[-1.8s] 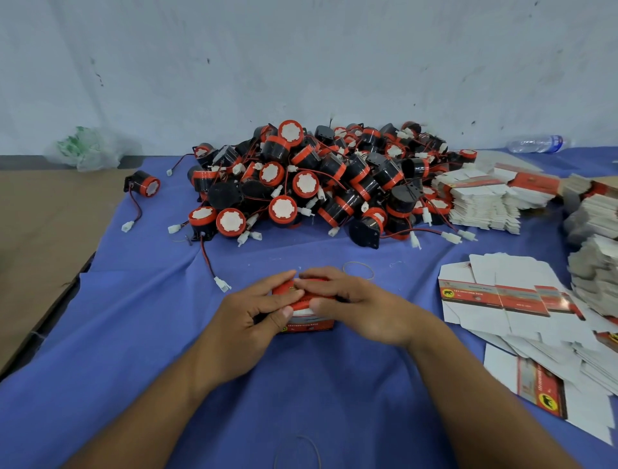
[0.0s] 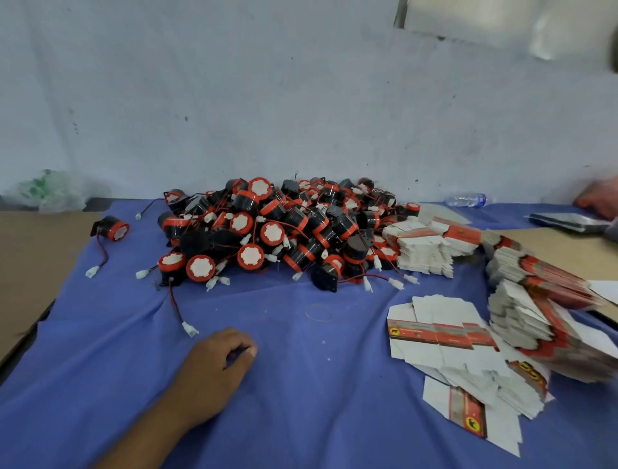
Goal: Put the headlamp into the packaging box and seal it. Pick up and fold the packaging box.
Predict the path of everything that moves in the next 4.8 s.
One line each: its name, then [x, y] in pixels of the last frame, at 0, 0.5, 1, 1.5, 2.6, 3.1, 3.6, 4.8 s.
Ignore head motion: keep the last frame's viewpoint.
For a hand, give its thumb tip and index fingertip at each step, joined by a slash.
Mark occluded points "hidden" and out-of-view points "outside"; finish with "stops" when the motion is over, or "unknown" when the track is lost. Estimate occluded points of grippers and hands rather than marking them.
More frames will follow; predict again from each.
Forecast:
red and white packaging box: [432, 335] [425, 318] [245, 329] [253, 331] [259, 340] [254, 349] [264, 344] [233, 335]
left hand: [252, 348]/[257, 356] [251, 347]/[255, 357] [241, 314]/[237, 289] [258, 340]/[261, 314] [253, 339]/[253, 299] [240, 332]/[253, 314] [246, 329]/[262, 329] [225, 316]/[236, 313]

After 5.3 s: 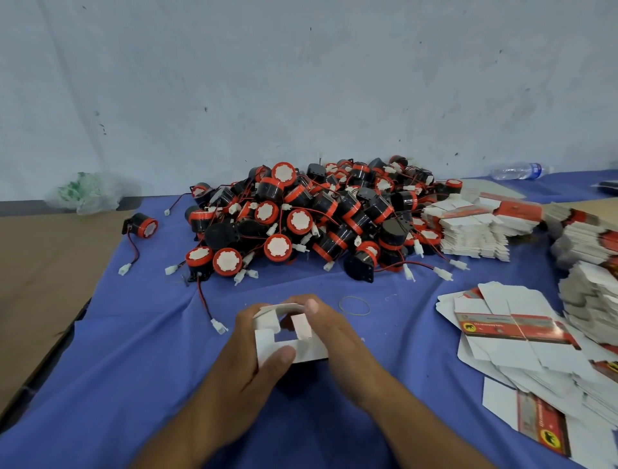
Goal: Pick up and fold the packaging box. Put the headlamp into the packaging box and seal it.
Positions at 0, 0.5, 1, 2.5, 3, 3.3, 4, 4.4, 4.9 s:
red and white packaging box: [289, 336] [280, 339] [280, 338] [277, 334] [279, 334] [282, 335] [291, 323] [293, 330] [292, 329]
black and red headlamp with wire: [362, 262] [362, 262] [362, 262] [362, 262] [362, 262] [362, 262] [362, 262] [362, 262] [360, 278]
left hand: [289, 344]/[280, 304] [273, 331]/[273, 307] [295, 356]/[275, 319] [299, 350]/[267, 294] [298, 348]/[267, 296] [302, 353]/[269, 294] [275, 357]/[270, 317] [289, 356]/[267, 329] [290, 357]/[268, 329]
right hand: [302, 299]/[278, 312] [291, 308]/[274, 317] [288, 327]/[273, 310] [274, 324]/[274, 273] [275, 328]/[271, 282] [280, 322]/[283, 286] [296, 331]/[315, 309] [329, 290]/[344, 318] [350, 284]/[366, 271]

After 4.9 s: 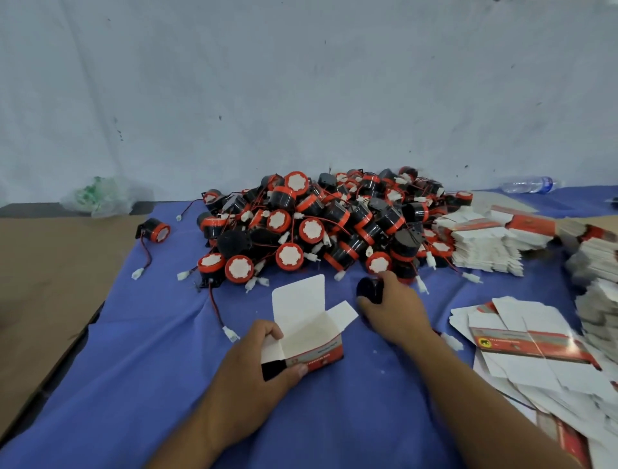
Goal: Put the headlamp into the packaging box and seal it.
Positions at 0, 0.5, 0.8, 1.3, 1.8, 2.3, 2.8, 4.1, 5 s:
red and white packaging box: [305, 338] [287, 333] [295, 340] [309, 347] [310, 349] [306, 351] [306, 353] [306, 354] [314, 358]
black and red headlamp with wire: [373, 289] [304, 325] [302, 334] [304, 344] [306, 347] [305, 349] [308, 351] [308, 353] [314, 358]
left hand: [303, 368]/[281, 338] [309, 368]/[288, 326] [304, 366]/[292, 325] [300, 369]/[302, 336] [301, 370]/[305, 337] [307, 374]/[308, 338] [310, 374]/[310, 337] [310, 375]/[309, 339] [312, 381]/[315, 343]
right hand: [362, 294]/[378, 282] [291, 338]/[285, 314] [297, 341]/[296, 336] [349, 297]/[353, 269] [345, 295]/[341, 289] [342, 331]/[315, 328] [347, 330]/[346, 339] [345, 358]/[321, 321] [323, 332]/[325, 348]

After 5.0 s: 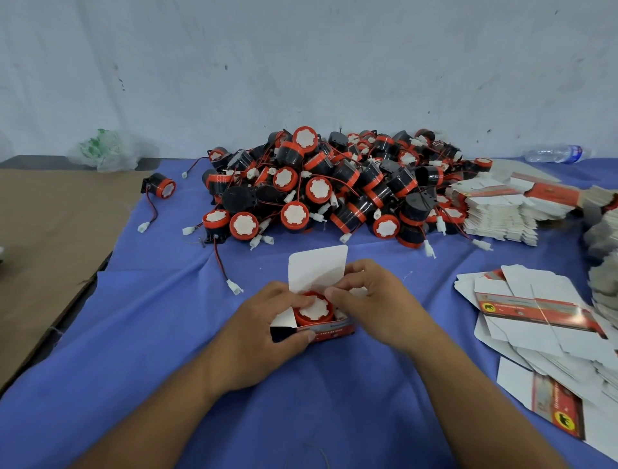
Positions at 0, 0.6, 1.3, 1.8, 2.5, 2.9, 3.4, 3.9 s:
left hand: [312, 333]/[316, 298] [310, 315]/[281, 265] [298, 307]/[295, 260] [304, 308]/[310, 281] [299, 302]/[310, 287] [292, 314]/[305, 295] [294, 309]/[308, 305] [301, 322]/[309, 316]
right hand: [325, 288]/[326, 303] [330, 277]/[369, 253] [330, 302]/[314, 293] [325, 307]/[315, 286] [322, 307]/[305, 290] [321, 311]/[302, 296] [305, 312]/[315, 306] [315, 307]/[303, 296]

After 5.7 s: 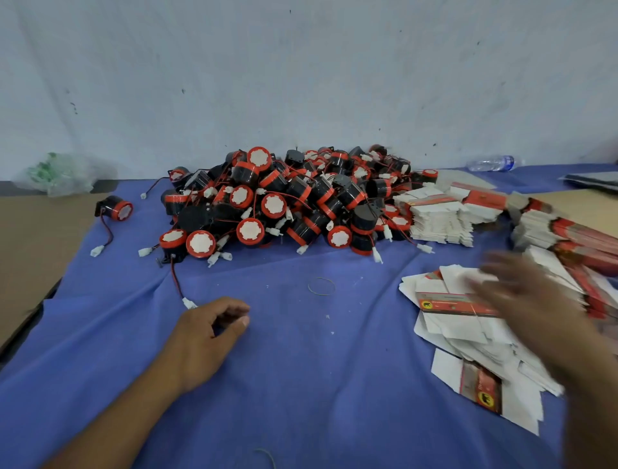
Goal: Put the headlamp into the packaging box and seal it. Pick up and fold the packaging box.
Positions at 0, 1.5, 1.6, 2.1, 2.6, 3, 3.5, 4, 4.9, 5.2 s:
red and white packaging box: [465, 305] [238, 290] [247, 307] [259, 319] [272, 327] [271, 327] [281, 324] [271, 334] [265, 344] [285, 335]
left hand: [246, 320]/[251, 315] [224, 298]/[247, 270] [232, 301]/[269, 291] [258, 346]/[250, 262] [231, 325]/[245, 274] [233, 294]/[267, 298] [234, 294]/[257, 300] [215, 300]/[241, 310] [243, 315]/[258, 301] [254, 310]/[261, 281]
right hand: [452, 282]/[470, 257] [208, 362]/[227, 285] [218, 351]/[243, 270] [239, 357]/[252, 288] [254, 310]/[254, 283] [256, 304]/[262, 286] [263, 300]/[259, 301] [257, 332]/[249, 291] [263, 323]/[251, 296] [277, 300]/[269, 293]

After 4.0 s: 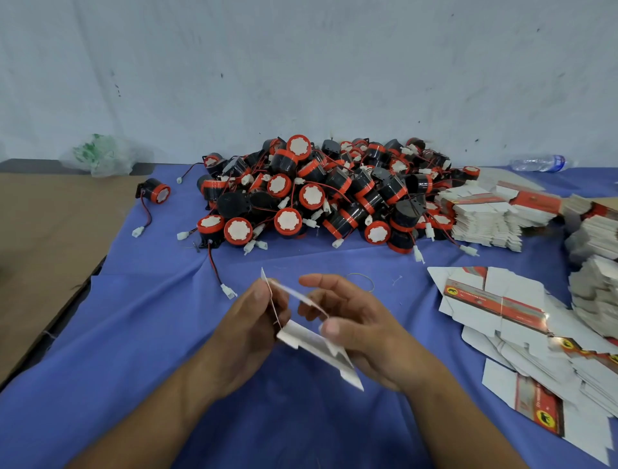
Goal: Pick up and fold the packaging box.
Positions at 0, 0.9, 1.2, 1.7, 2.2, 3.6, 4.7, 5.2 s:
red and white packaging box: [307, 327] [300, 335] [320, 328] [315, 329] [324, 319] [307, 321] [295, 294] [291, 297]
left hand: [273, 291]/[287, 301] [289, 307]/[304, 293] [301, 302]/[307, 273] [293, 303]/[316, 290] [330, 323]/[336, 284] [291, 302]/[299, 285] [323, 309]/[294, 255] [316, 310]/[283, 257]
right hand: [312, 327]/[298, 283] [308, 317]/[298, 288] [323, 294]/[315, 286] [323, 300]/[312, 286] [331, 294]/[323, 286] [320, 289]/[306, 275] [299, 290]/[313, 296] [312, 289]/[293, 266]

